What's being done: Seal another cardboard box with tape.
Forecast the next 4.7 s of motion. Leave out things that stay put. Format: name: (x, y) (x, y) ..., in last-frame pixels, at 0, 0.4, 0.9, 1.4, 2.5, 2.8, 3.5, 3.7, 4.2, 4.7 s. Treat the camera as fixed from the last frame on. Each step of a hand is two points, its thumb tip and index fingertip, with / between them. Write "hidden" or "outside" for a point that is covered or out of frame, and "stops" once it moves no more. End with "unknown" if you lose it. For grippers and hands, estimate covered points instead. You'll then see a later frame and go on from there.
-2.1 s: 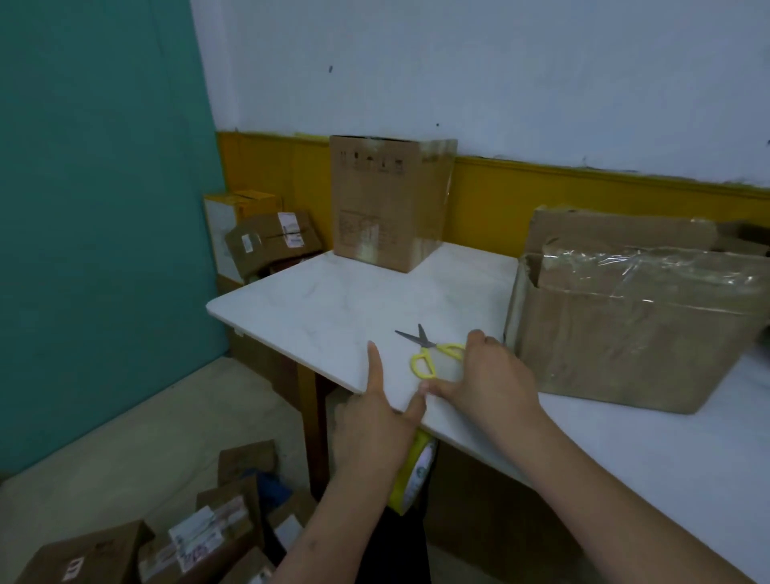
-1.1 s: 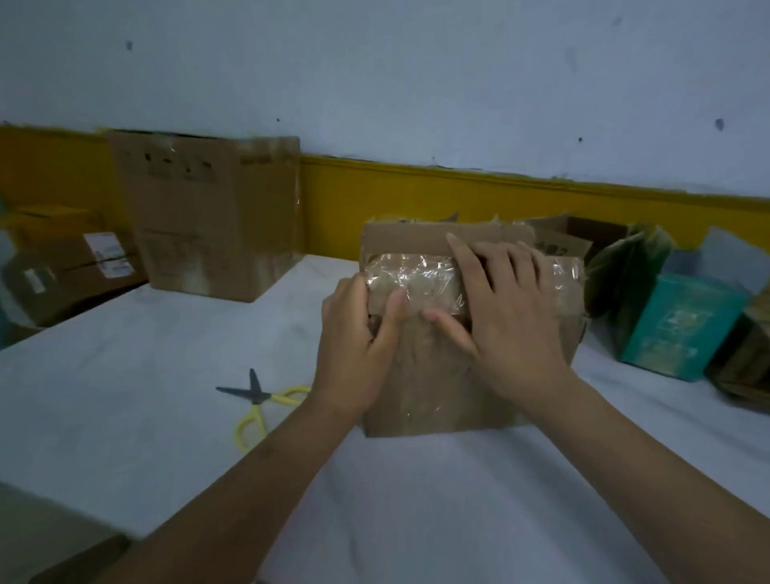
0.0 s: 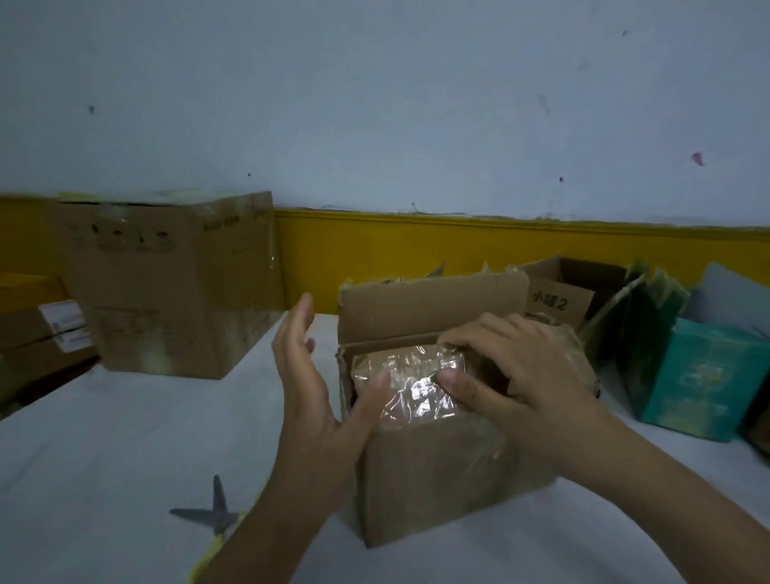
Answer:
roll of yellowish packing tape: hidden hidden hidden hidden outside outside (247, 440) (370, 245) (447, 292) (463, 314)
left hand: (389, 365)/(327, 296) (370, 367)/(370, 348) (383, 386)/(394, 360) (421, 415)/(419, 374) outside outside (244, 485)/(254, 276) (333, 235)/(341, 150) (441, 281)/(430, 260) (432, 313)/(430, 310)
right hand: (441, 367)/(428, 348) (497, 309)/(518, 253) (498, 335)/(479, 311) (507, 329)/(474, 315) outside outside (339, 317)/(358, 305) (472, 251)/(461, 228) (503, 290)/(500, 298) (531, 310)/(531, 338)

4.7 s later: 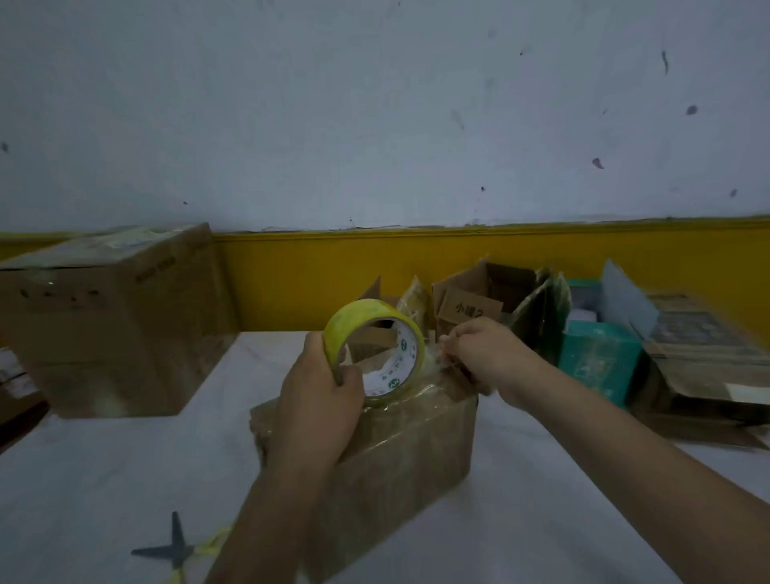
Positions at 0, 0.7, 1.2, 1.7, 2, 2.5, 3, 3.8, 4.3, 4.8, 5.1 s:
small brown cardboard box: (379, 458) (360, 476) (360, 480) (360, 480) (360, 481) (357, 467) (361, 468) (408, 467) (410, 450) stops
roll of yellowish packing tape: (374, 352) (385, 350) (371, 370) (365, 371) (366, 378) (104, 464) (192, 502) (254, 509) (263, 510) (241, 536) (241, 536)
yellow-handled scissors: (180, 554) (180, 554) (180, 554) (180, 554) (180, 554) (180, 554) (180, 554) (180, 554) (180, 554) (175, 563) outside
left hand: (347, 355)/(345, 353) (352, 330)/(365, 336) (338, 340)/(355, 341) (336, 337)/(352, 347) (360, 341)/(371, 330) (170, 395)/(236, 354) (223, 446)/(252, 372) (272, 461)/(286, 391) (286, 484)/(283, 393) (77, 558)/(96, 508) (50, 545)/(72, 503)
right hand: (438, 336)/(438, 362) (469, 373)/(457, 388) (467, 416)/(460, 432) (461, 331)/(450, 333) (407, 366)/(406, 373) (412, 353)/(414, 362) (378, 353)/(401, 358) (371, 402)/(335, 366) (462, 354)/(443, 335) (177, 568)/(191, 540) outside

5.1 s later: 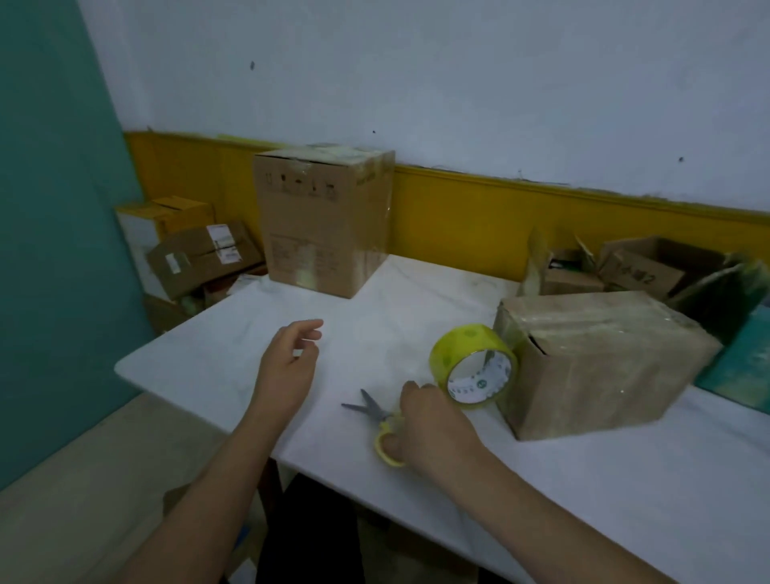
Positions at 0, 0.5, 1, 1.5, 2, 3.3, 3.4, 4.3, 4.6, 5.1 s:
roll of yellowish packing tape: (473, 366) (474, 371) (465, 387) (471, 392) (469, 395) (326, 385) (306, 381) (301, 445) (275, 559) (308, 547)
yellow-handled scissors: (383, 420) (527, 266) (502, 274) (547, 400) (523, 373) (407, 367) (417, 366) (423, 394) stops
left hand: (309, 342)/(323, 321) (472, 310)/(475, 316) (504, 348)/(500, 361) (496, 356)/(506, 365) (490, 358)/(503, 370) (344, 345)/(356, 347) (331, 340)/(340, 344) (325, 399)/(332, 378) (323, 458)/(304, 413) (334, 452)/(296, 411)
right hand: (387, 432)/(407, 414) (520, 263)/(512, 276) (500, 268)/(496, 284) (537, 404)/(531, 424) (516, 376)/(515, 391) (399, 385)/(409, 380) (409, 383)/(421, 382) (330, 366)/(333, 372) (317, 411)/(336, 420) (331, 432)/(349, 433)

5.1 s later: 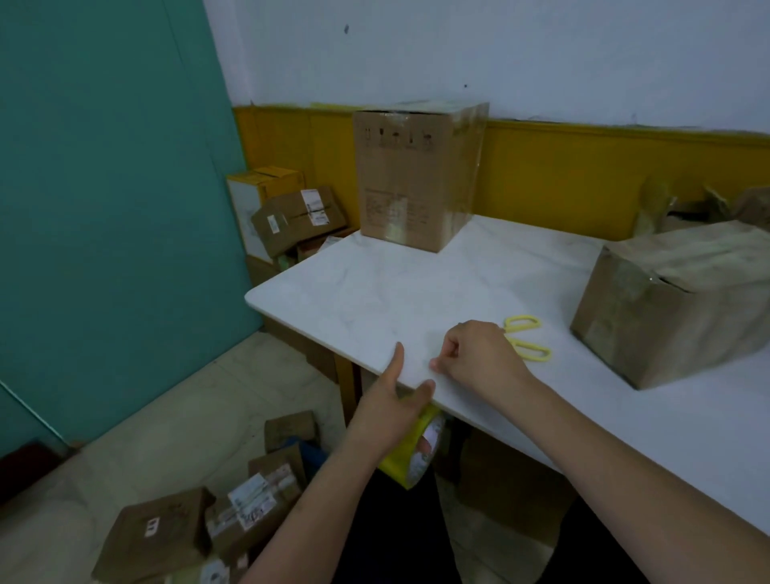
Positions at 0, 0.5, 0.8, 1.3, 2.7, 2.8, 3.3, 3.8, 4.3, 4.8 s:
small brown cardboard box: (680, 301) (680, 301) (680, 301) (682, 311) (747, 289) (736, 294) (747, 305) (730, 293) (709, 304) (716, 307)
left hand: (432, 375)/(395, 340) (432, 347)/(391, 306) (420, 317)/(399, 289) (677, 241)/(687, 241) (696, 251)/(702, 232) (695, 252)/(707, 256) (751, 285)/(696, 234) (693, 268)/(680, 251) (676, 276)/(697, 289) (677, 277)/(701, 287)
right hand: (428, 358)/(445, 361) (436, 354)/(462, 316) (455, 340)/(457, 304) outside outside outside outside outside outside outside/(753, 274)

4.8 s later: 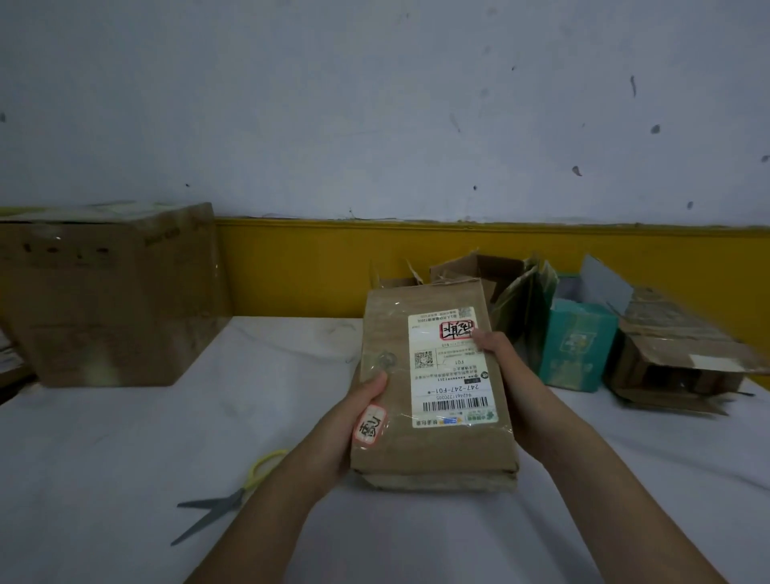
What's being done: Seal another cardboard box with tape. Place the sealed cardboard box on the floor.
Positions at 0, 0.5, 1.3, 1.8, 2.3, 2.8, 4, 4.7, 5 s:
small brown cardboard box: (434, 383) (373, 341) (260, 341) (240, 362) (234, 363) stops
roll of yellowish packing tape: outside outside outside outside outside outside (56, 382) (113, 320) (132, 351)
left hand: (386, 374)/(410, 376) (319, 333)/(343, 333) (218, 379)/(203, 329) (209, 407)/(197, 375) (26, 499)/(17, 541) outside (82, 398)/(126, 300) (99, 290)/(170, 256) (130, 319)/(188, 282)
right hand: (466, 334)/(445, 349) (455, 276)/(422, 282) (256, 364)/(278, 318) (246, 373)/(228, 332) (148, 489)/(136, 453) outside (145, 362)/(182, 358) (259, 312)/(271, 314) (268, 328)/(287, 328)

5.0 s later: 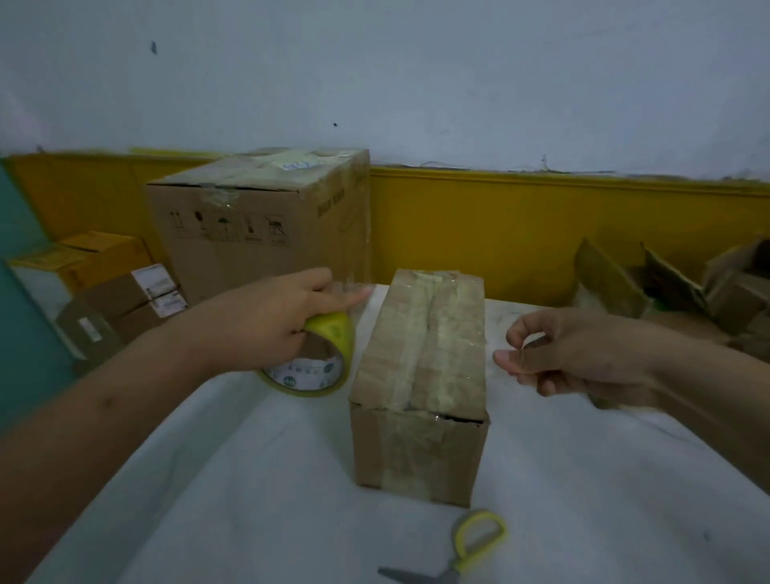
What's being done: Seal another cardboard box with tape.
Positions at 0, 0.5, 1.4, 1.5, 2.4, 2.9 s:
small brown cardboard box: (422, 385) (422, 385) (555, 397) (546, 392) (466, 392) (498, 387)
roll of yellowish packing tape: (306, 352) (338, 383) (490, 345) (418, 371) (445, 288) (375, 325)
left hand: (306, 317)/(374, 276) (337, 353)/(389, 309) (464, 311)/(483, 275) (398, 336)/(447, 290) (427, 309)/(440, 313) (351, 304)/(364, 291)
right hand: (497, 366)/(505, 355) (477, 324)/(501, 299) (568, 331)/(545, 349) (575, 335)/(551, 348) (521, 329)/(538, 297) (520, 296)/(521, 286)

